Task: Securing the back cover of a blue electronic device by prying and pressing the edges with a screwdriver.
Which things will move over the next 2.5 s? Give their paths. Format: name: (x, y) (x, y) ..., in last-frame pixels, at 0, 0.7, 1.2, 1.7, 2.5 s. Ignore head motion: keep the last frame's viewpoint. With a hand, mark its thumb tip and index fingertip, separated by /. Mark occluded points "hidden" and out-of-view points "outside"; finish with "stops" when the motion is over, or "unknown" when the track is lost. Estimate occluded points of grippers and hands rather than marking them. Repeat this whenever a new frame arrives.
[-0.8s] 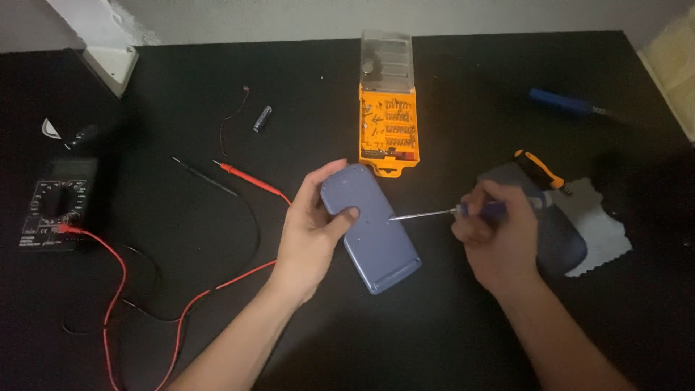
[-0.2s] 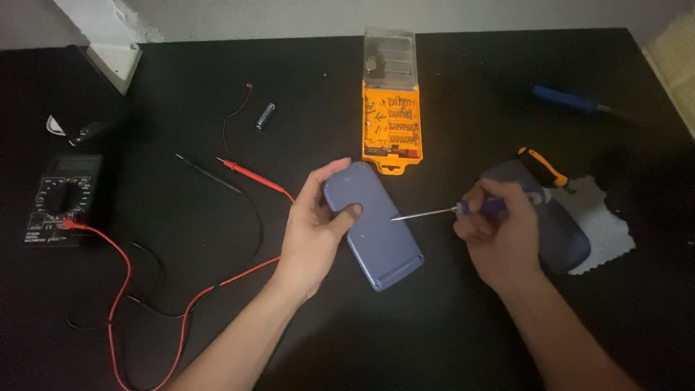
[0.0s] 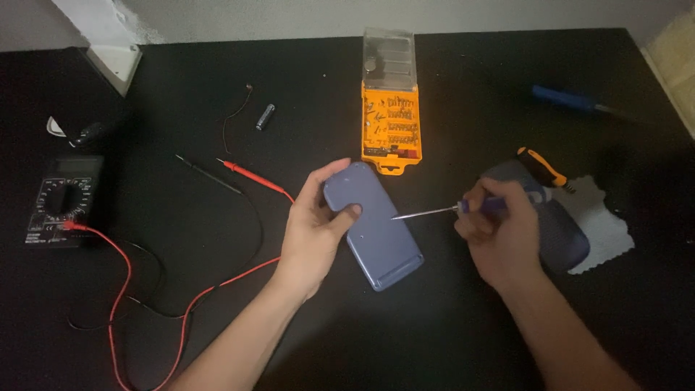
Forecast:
blue and gray screwdriver: (476, 206) (479, 211) (484, 217) (480, 241) (487, 244)
left hand: (357, 211)/(348, 165) (358, 213)/(349, 165) (365, 217)/(355, 170) (381, 220)/(357, 173) (388, 226)/(361, 179)
right hand: (486, 176)/(478, 208) (486, 174)/(472, 210) (489, 177)/(461, 221) (460, 211)/(447, 250) (467, 218)/(455, 258)

